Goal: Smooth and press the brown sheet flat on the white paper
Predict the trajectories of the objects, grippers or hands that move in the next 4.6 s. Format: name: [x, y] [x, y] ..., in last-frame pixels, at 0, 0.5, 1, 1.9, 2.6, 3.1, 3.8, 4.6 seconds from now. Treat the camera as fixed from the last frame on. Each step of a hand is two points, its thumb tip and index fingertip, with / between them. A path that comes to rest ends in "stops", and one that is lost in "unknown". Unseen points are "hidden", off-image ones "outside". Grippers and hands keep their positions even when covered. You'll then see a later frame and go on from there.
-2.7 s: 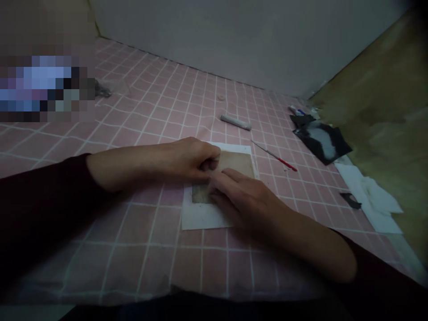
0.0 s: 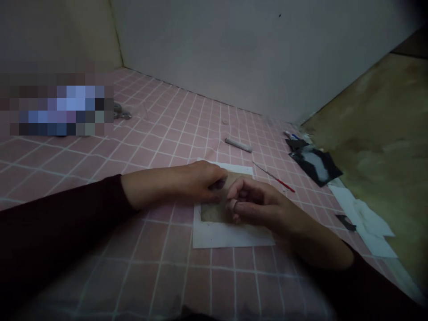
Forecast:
small gray ring: [233, 205] [237, 200] [237, 202] [236, 204] [233, 202] [231, 203] [237, 204] [232, 195]
right hand: [237, 208]/[234, 200] [239, 198]/[234, 195] [237, 203]/[234, 198] [237, 204]/[232, 196] [235, 204]/[231, 200] [235, 207]/[231, 206] [237, 205]/[228, 204] [238, 200]/[227, 191]

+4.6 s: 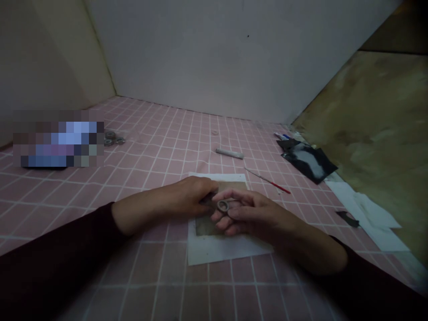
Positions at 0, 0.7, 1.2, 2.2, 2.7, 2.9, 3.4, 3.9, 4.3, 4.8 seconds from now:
small gray ring: [223, 207] [227, 205] [222, 209] [220, 217] [219, 213] [219, 212] hidden hidden hidden hidden
right hand: [228, 212]/[217, 203] [230, 200]/[226, 209] [227, 216]/[227, 211] [226, 225]/[226, 226] [226, 219]/[226, 220] [226, 217]/[225, 220] [221, 221]/[220, 224] [218, 226]/[216, 233] [220, 229]/[221, 238] [225, 229]/[222, 236]

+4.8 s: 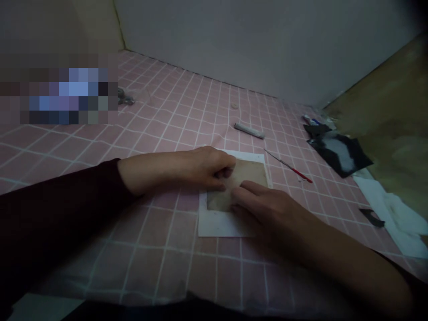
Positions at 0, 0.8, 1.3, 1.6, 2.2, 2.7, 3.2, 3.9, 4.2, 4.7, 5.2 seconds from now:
right hand: [237, 207]/[233, 213] [237, 203]/[229, 205] [234, 203]/[229, 209] [234, 201]/[229, 207] [238, 202]/[235, 209] [232, 199]/[226, 204] [238, 207]/[234, 214] [235, 211]/[231, 218] [234, 207]/[230, 213] [236, 208]/[229, 212] [229, 205]/[225, 211]

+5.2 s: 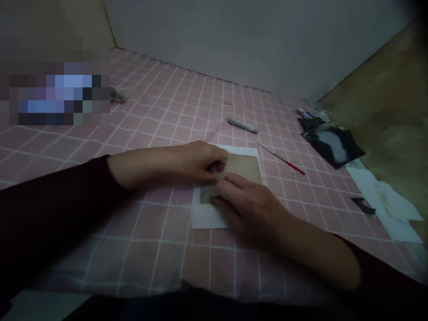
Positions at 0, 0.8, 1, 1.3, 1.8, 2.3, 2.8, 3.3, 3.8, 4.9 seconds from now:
right hand: [223, 198]/[219, 204] [220, 201]/[217, 208] [224, 201]/[219, 208] [222, 200]/[218, 209] [218, 196]/[216, 206] [225, 202]/[213, 209] [226, 206]/[212, 212] [226, 205]/[210, 209] [224, 205]/[212, 212] [217, 201]/[213, 210]

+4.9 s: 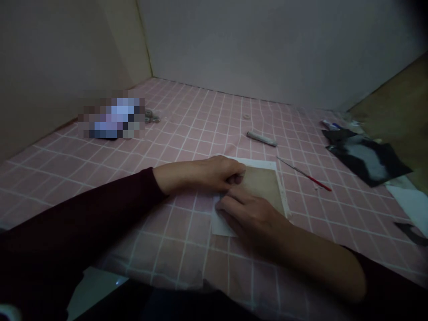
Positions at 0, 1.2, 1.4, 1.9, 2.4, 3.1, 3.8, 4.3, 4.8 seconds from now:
right hand: [236, 213]/[232, 220] [242, 206]/[236, 210] [240, 205]/[234, 208] [242, 204]/[235, 208] [246, 203]/[239, 207] [244, 202]/[239, 207] [245, 211]/[238, 220] [242, 203]/[236, 209] [250, 203]/[245, 208]

